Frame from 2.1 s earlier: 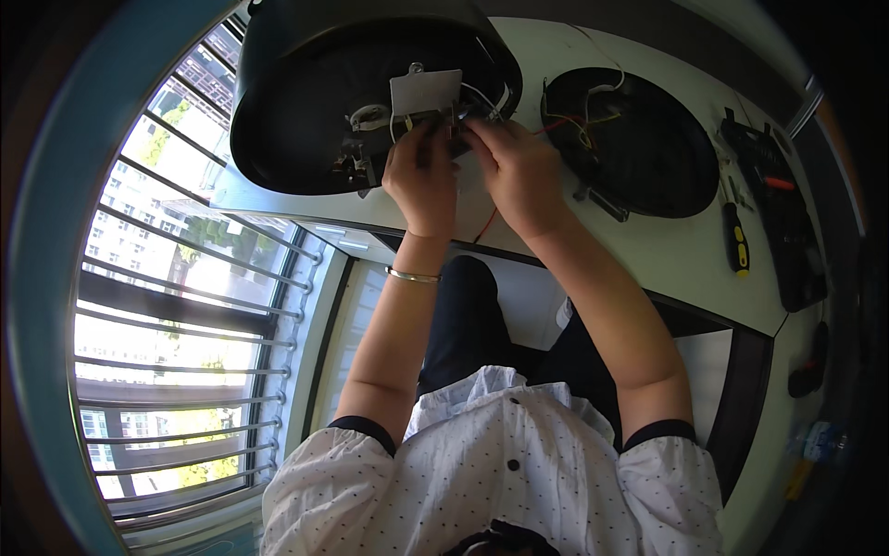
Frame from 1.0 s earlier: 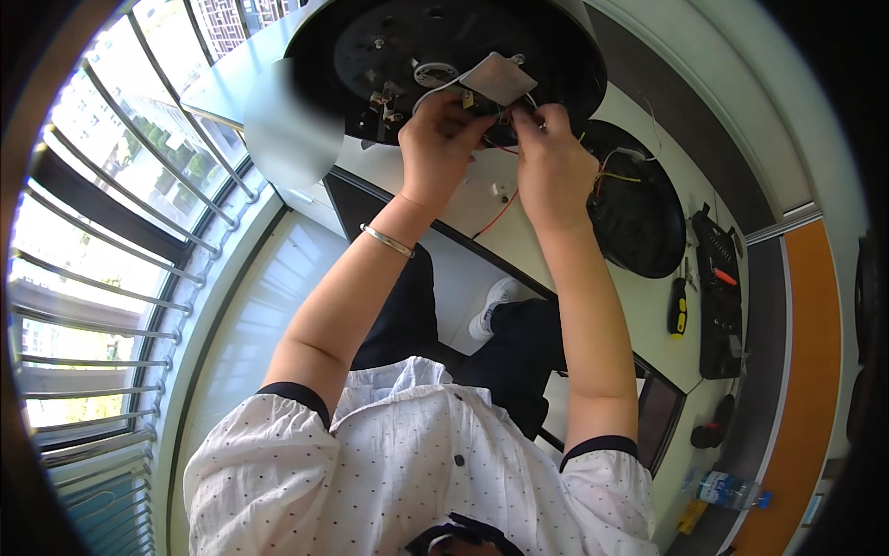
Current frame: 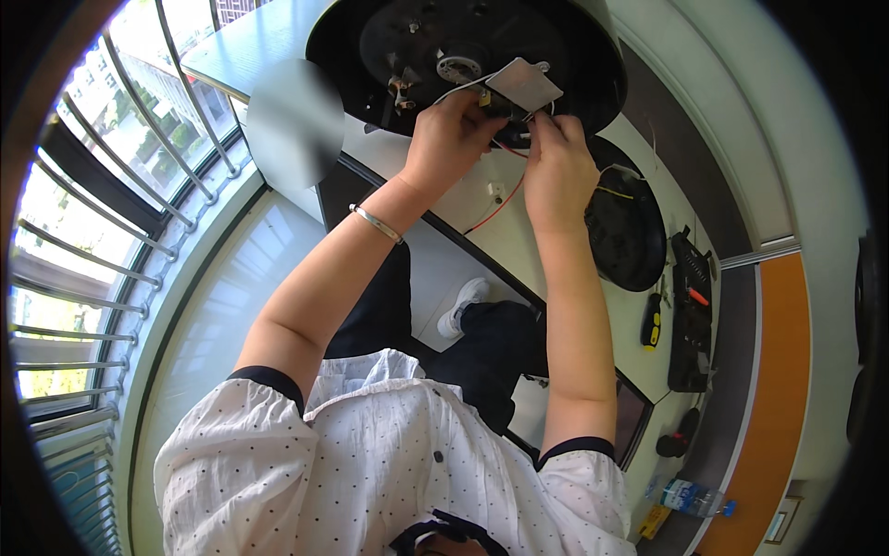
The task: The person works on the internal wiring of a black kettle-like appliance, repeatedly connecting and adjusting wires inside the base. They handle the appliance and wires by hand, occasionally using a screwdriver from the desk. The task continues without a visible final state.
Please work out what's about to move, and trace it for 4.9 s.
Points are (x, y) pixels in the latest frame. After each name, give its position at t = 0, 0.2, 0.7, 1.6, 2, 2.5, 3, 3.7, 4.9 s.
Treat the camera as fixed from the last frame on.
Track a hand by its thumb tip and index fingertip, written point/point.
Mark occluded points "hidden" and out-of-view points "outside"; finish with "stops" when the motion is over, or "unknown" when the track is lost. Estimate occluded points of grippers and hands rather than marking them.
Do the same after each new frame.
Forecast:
metal switch bracket with grey square plate: (521, 90) (524, 93) (519, 93) (507, 88) (500, 87) (471, 80) (459, 73) (475, 80) (467, 73)
red and white wires with metal terminals: (542, 115) (538, 121) (532, 121) (531, 118) (526, 126) (509, 132) (500, 143) (488, 130) hidden
left hand: (503, 125)/(485, 111) (503, 125)/(485, 109) (508, 127)/(491, 120) (502, 117)/(475, 104) (495, 114)/(471, 106) (479, 109)/(459, 99) (472, 104)/(463, 98) (467, 107)/(458, 97) (463, 109)/(451, 104)
right hand: (535, 126)/(536, 118) (535, 122)/(540, 116) (529, 126)/(533, 117) (521, 131)/(530, 120) (518, 141)/(523, 131) (498, 151)/(505, 139) (493, 164)/(502, 153) (503, 107)/(511, 93) (504, 72)/(510, 82)

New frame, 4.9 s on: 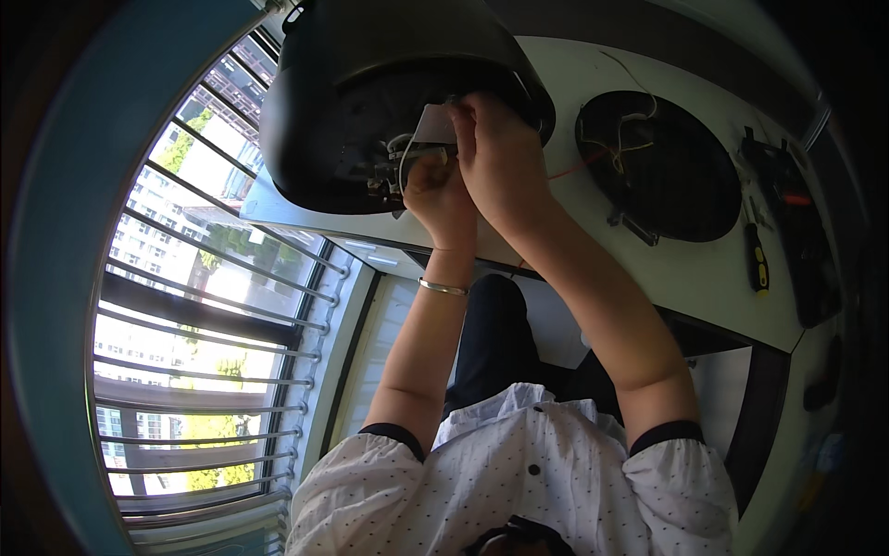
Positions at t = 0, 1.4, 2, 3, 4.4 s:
metal switch bracket with grey square plate: (435, 131) (475, 126) (460, 130) (454, 130) (435, 133)
red and white wires with metal terminals: hidden (511, 138) (501, 136) (504, 135) (519, 163)
left hand: (462, 156)/(450, 157) (483, 152)/(466, 154) (477, 154)/(458, 154) (474, 153)/(453, 155) (462, 154)/(451, 152)
right hand: (451, 115)/(465, 117) (513, 173)/(513, 155) (506, 184)/(495, 146) (496, 191)/(489, 143) (510, 243)/(505, 220)

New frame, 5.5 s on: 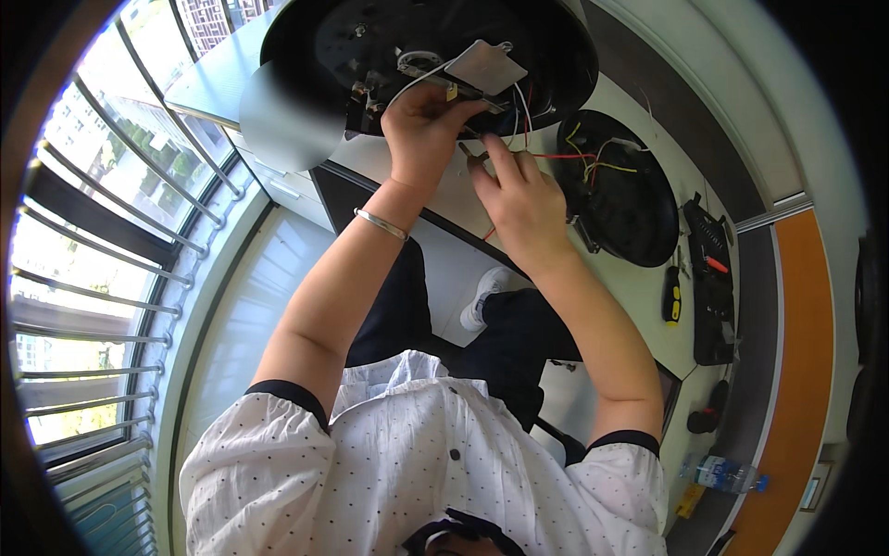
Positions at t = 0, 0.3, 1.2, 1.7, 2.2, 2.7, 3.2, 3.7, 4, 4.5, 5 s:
red and white wires with metal terminals: (517, 122) (514, 120) (535, 114) (522, 122) (525, 109) (523, 110) (524, 104) (525, 97) (525, 95) (516, 102) (520, 107)
right hand: (494, 186)/(482, 167) (495, 182)/(487, 164) (546, 143)/(552, 136) (520, 149)/(524, 143) (518, 137)/(517, 131) (527, 136)/(523, 123) (522, 122)/(525, 114) (516, 118)/(519, 109) (525, 127)/(518, 103) (517, 138)/(512, 107) (526, 142)/(522, 115)

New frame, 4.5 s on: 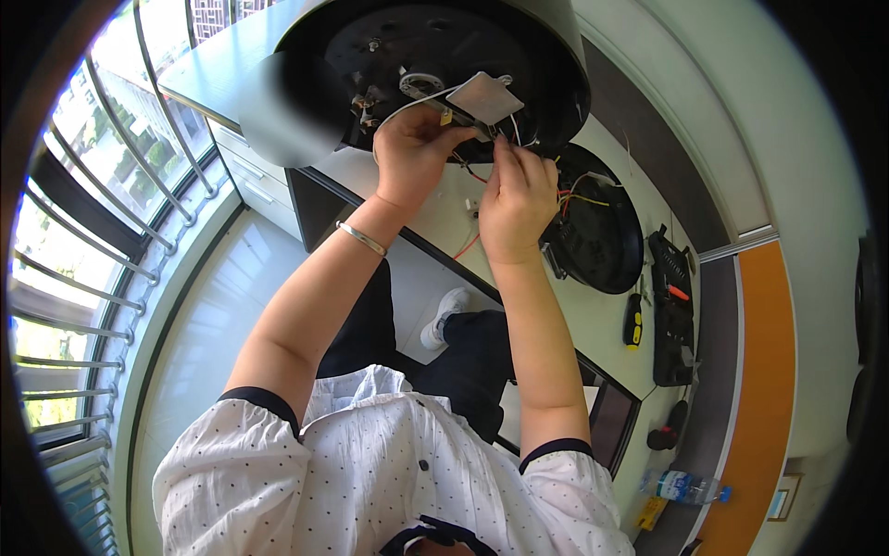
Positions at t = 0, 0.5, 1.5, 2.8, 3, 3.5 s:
right hand: (500, 166)/(500, 137) (509, 170)/(509, 145) (485, 171)/(503, 141) stops

